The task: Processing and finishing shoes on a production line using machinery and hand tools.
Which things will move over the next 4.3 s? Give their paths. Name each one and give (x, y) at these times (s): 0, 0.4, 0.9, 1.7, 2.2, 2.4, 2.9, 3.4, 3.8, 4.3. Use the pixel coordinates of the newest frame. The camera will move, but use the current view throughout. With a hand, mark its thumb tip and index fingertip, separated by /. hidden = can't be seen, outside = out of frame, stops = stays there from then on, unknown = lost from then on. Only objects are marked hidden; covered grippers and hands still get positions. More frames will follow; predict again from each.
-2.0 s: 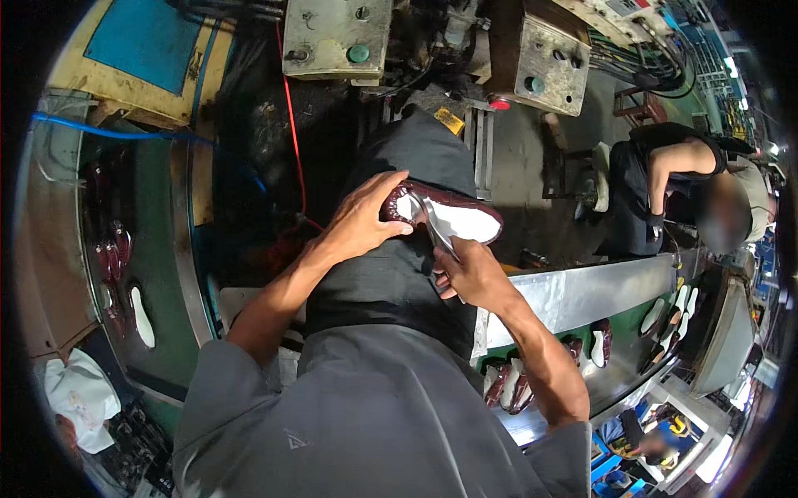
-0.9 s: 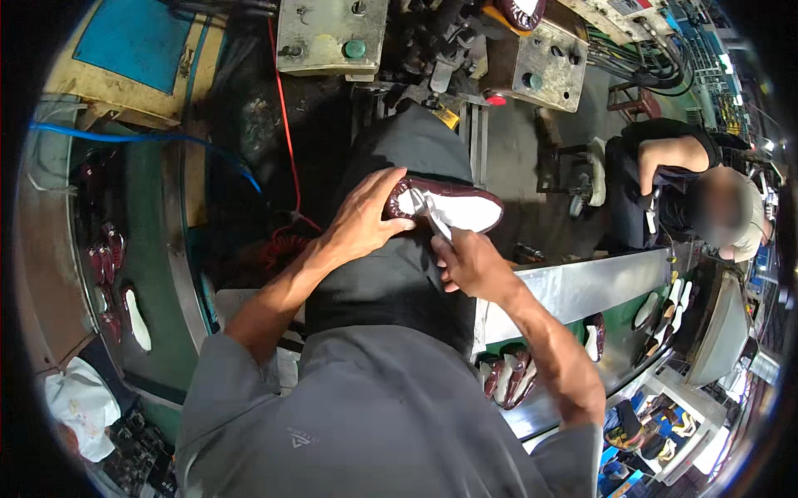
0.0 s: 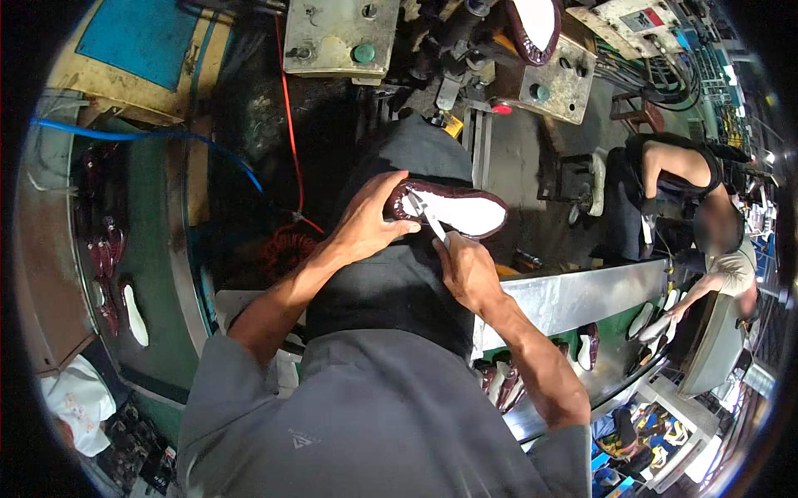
metal lasting pliers: (434, 224) (434, 212) (437, 216) (435, 217) (423, 227) (433, 238) (438, 220) (426, 213) (419, 215) (479, 249)
left hand: (412, 227)/(404, 172) (417, 226)/(409, 172) (411, 228)/(404, 173) (410, 225)/(403, 172) (408, 234)/(416, 180) (407, 230)/(415, 184) (403, 236)/(408, 201) (400, 229)/(400, 197) (398, 226)/(394, 174) (400, 230)/(394, 173)
right hand: (441, 243)/(450, 245) (443, 231)/(450, 230) (439, 249)/(450, 255) (430, 245)/(444, 245) (427, 253)/(439, 259) (427, 257)/(433, 267) (435, 237)/(434, 247) (426, 240)/(432, 252) (419, 233)/(425, 244) (477, 235)/(449, 242)

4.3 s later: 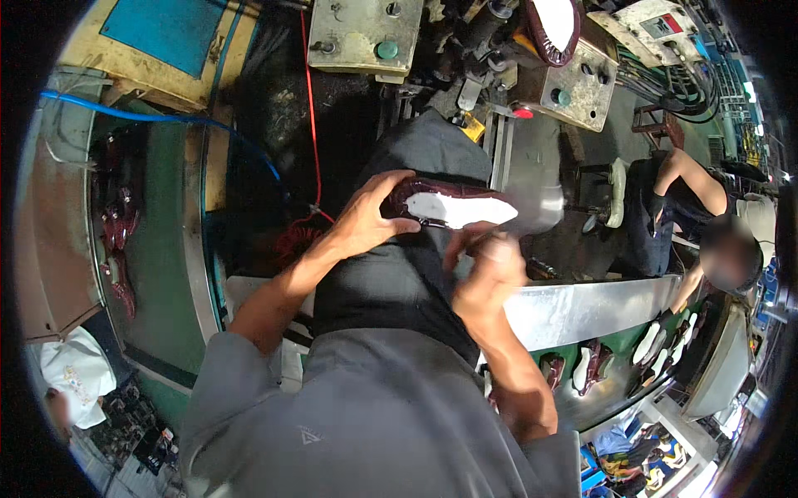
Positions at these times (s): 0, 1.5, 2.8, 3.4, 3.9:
maroon shoe with white insole: (453, 205) (429, 244) (133, 277) stops
metal lasting pliers: (489, 249) (470, 185) hidden hidden hidden
maroon shoe with white insole: hidden hidden (259, 400) (261, 394) (220, 404)
left hand: (413, 228)/(409, 172) (430, 268)/(407, 215) (206, 364)/(194, 352) (278, 410)/(251, 399) (224, 407)/(212, 396)
right hand: (487, 234)/(460, 241) (486, 216)/(492, 201) (586, 167)/(592, 175) (528, 235)/(528, 233) (425, 249)/(414, 240)

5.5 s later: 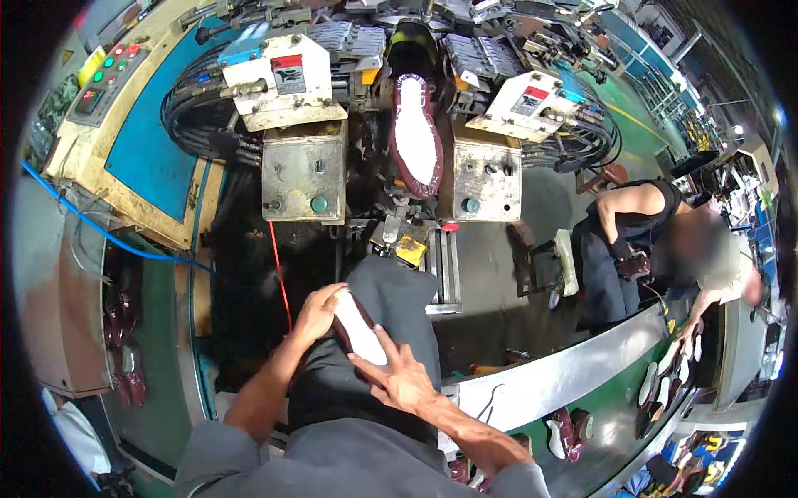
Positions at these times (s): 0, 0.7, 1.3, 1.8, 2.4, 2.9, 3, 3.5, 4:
maroon shoe with white insole: (415, 136) (330, 187) (315, 265) (351, 225) (349, 226) (385, 312) (391, 330) (407, 361) (396, 359)
maroon shoe with white insole: (358, 330) (424, 118) (412, 112) (408, 59) (411, 67) stops
left hand: (337, 296)/(344, 286) (323, 203)/(342, 180) (290, 253)/(334, 254) (331, 224)/(360, 230) (327, 216)/(367, 225) (375, 311)/(385, 272) (376, 344)/(387, 294) (385, 391)/(384, 330) (389, 368)/(386, 327)
right hand: (379, 385)/(352, 359) (410, 185)/(406, 133) (399, 169)/(395, 126) (398, 84)/(397, 62) (390, 128)/(396, 95) (432, 258)/(423, 236) (444, 277)/(428, 249) (433, 339)/(438, 300) (488, 412)/(491, 410)

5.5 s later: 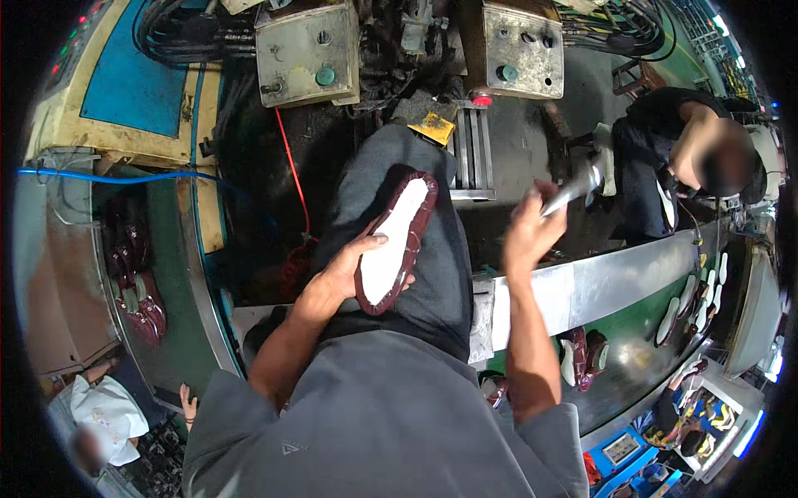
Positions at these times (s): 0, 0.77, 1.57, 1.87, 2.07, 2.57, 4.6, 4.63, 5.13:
metal lasting pliers: (567, 195) (435, 207) (498, 289) (514, 312) stops
maroon shoe with white insole: (397, 242) (394, 247) (407, 259) (398, 261) (395, 269) (387, 258) (164, 295) stops
maroon shoe with white insole: hidden hidden hidden hidden hidden hidden (268, 450) (257, 453) (298, 244)
left hand: (385, 243)/(403, 222) (383, 236)/(413, 245) (369, 266)/(439, 277) (368, 293)/(410, 237) (356, 295)/(407, 243) (351, 284)/(362, 231) (258, 448)/(236, 459) (244, 450)/(219, 463) (244, 212)/(217, 165)
right hand: (516, 192)/(520, 186) (457, 225)/(466, 218) (483, 256)/(512, 214) (430, 230)/(451, 177) (452, 233)/(437, 186) (384, 192)/(380, 174) (350, 241)/(344, 243) (337, 256)/(332, 257) (324, 296)/(336, 204)

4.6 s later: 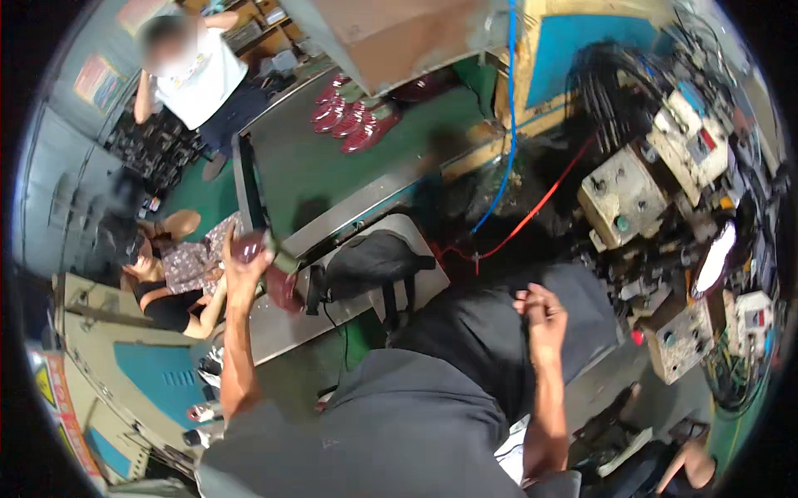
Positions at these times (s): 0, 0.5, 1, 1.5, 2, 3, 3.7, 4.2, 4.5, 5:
maroon shoe with white insole: (269, 270) (572, 275) (573, 363) (590, 349) (569, 367) (549, 374) stops
left hand: (270, 255)/(235, 225) (594, 231)/(610, 198) (607, 329)/(622, 332) (588, 314)/(629, 320) (603, 344)/(610, 351) (595, 354)/(595, 366) (596, 351)/(600, 363) (586, 363)/(595, 367) (586, 359)/(601, 361) (589, 368)/(593, 374)
right hand: (531, 299)/(526, 295) (535, 308)/(587, 285) (548, 369)/(569, 367) (545, 364)/(592, 369) (602, 379)/(603, 358) (588, 356)/(587, 346) (593, 361)/(587, 348) (596, 363)/(591, 349) (595, 360)/(589, 349) (599, 368)/(587, 355)

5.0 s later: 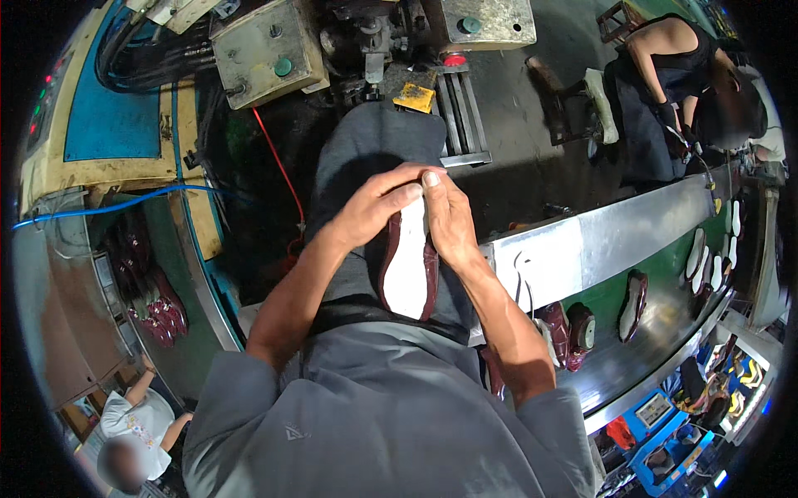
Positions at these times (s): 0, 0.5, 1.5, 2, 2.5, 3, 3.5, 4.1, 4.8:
maroon shoe with white insole: outside outside outside outside (312, 62) (331, 104) (347, 117) (348, 131) (222, 316)
maroon shoe with white insole: (408, 253) (416, 251) (403, 225) (479, 121) outside outside outside outside hidden
left hand: (421, 190)/(438, 177) (427, 193)/(443, 172) (401, 179)/(398, 142) outside (232, 22)/(286, 4) (234, 71)/(283, 50) (241, 58)/(331, 46) (244, 94)/(311, 77) (233, 334)/(207, 327)
right hand: (427, 175)/(411, 175) (432, 192)/(424, 173) (405, 242)/(423, 192) (469, 215)/(463, 164) outside outside outside outside (354, 153)/(359, 151)

